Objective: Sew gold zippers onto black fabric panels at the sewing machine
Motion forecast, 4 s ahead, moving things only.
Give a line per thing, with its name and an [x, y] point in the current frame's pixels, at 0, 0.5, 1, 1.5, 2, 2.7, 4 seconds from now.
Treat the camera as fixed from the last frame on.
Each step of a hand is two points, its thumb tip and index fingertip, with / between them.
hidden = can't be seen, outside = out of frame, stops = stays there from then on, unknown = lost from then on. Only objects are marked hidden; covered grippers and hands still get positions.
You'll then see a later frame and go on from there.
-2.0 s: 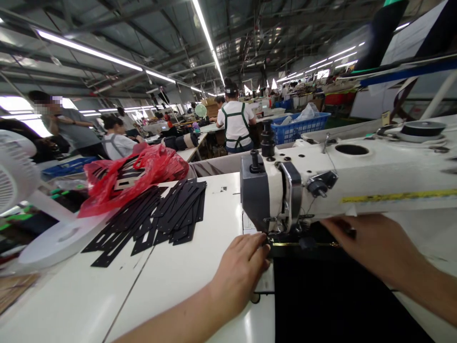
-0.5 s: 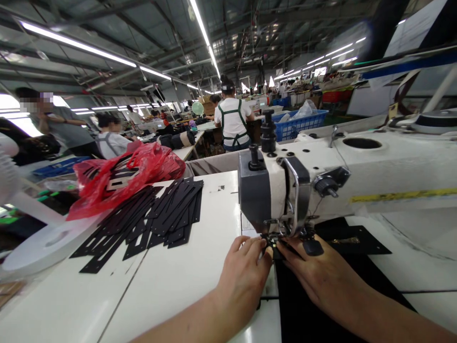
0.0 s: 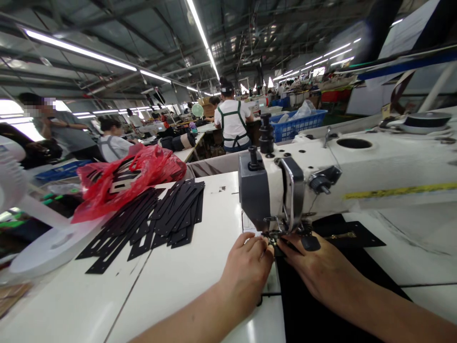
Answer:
black fabric panel with gold zipper: [328, 272] [330, 268] [327, 266] [326, 261] [324, 264] [324, 265] [318, 308]
left hand: [273, 253]/[275, 251] [272, 250]/[273, 254] [273, 246]/[272, 252] [273, 246]/[273, 251] [273, 244]/[271, 252] [270, 246]/[272, 251] [283, 295]/[291, 280]
right hand: [291, 251]/[273, 244] [291, 249]/[276, 247] [291, 246]/[272, 241] [291, 246]/[273, 242] [289, 245]/[272, 240] [292, 245]/[279, 248] [355, 289]/[311, 264]

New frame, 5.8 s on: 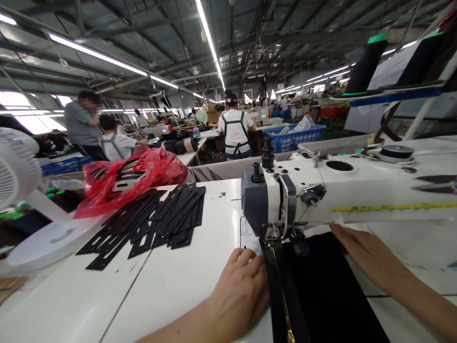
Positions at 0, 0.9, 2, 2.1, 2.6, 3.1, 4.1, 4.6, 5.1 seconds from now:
black fabric panel with gold zipper: [314, 291] [305, 286] [308, 312] [309, 310] [307, 305] [315, 299] [310, 275] [309, 273] [303, 272]
left hand: [269, 289]/[271, 284] [265, 279]/[271, 260] [267, 280]/[275, 276] [268, 280]/[275, 275] [267, 271]/[275, 265] [275, 329]/[283, 314] [281, 294]/[271, 301] [273, 286]/[269, 297] [267, 286]/[261, 282]

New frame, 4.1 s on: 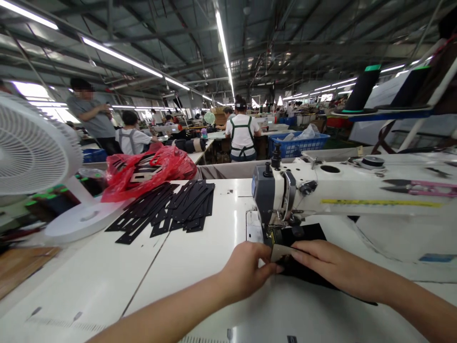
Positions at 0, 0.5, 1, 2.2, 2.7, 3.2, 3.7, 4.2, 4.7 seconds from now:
black fabric panel with gold zipper: [303, 252] [303, 250] [298, 248] [297, 246] [303, 254] [305, 268] [304, 265] [300, 255] [296, 252]
left hand: [279, 268]/[271, 273] [273, 261]/[270, 267] [270, 256]/[266, 251] [276, 245]/[276, 246] [274, 274]/[285, 274] [284, 297]/[284, 269] [284, 296]/[281, 268] [279, 277]/[277, 261] [272, 258]/[275, 253]
right hand: [290, 251]/[291, 268] [309, 261]/[317, 282] [295, 254]/[293, 264] [299, 245]/[295, 252] [302, 280]/[283, 273] unknown

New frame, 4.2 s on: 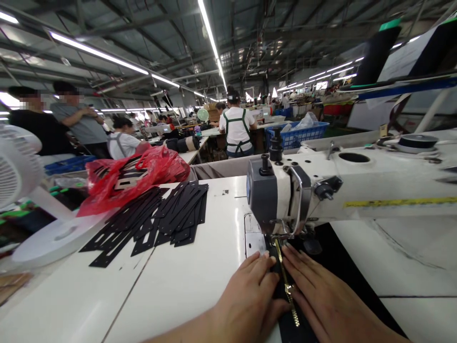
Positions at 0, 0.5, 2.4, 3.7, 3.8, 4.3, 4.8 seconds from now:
black fabric panel with gold zipper: [314, 272] [309, 268] [302, 260] [311, 251] [314, 250] [308, 252] [299, 248]
left hand: [289, 303]/[286, 280] [278, 277]/[281, 270] [273, 273]/[285, 261] [274, 259]/[275, 263] [274, 258]/[275, 260] [275, 269]/[276, 262] [274, 256]/[272, 254]
right hand: [302, 287]/[282, 260] [292, 266]/[277, 247] unknown

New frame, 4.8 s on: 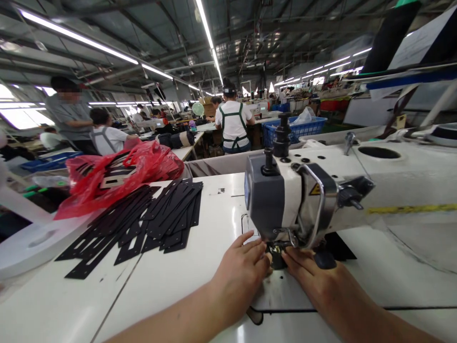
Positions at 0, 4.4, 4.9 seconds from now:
black fabric panel with gold zipper: [303, 254] [342, 306] [336, 304]
left hand: [275, 263]/[273, 260] [277, 277]/[280, 268] [274, 262]/[275, 267]
right hand: [300, 261]/[282, 256] [323, 243]/[326, 244] [295, 263]/[283, 259]

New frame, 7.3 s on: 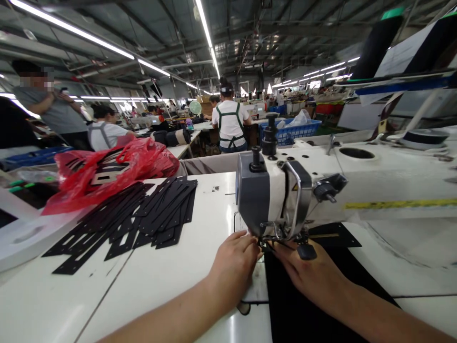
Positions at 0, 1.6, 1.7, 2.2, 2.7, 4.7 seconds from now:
black fabric panel with gold zipper: [314, 276] outside outside outside outside hidden
left hand: [263, 249]/[262, 255] outside outside unknown
right hand: [281, 249]/[267, 248] outside outside outside outside unknown

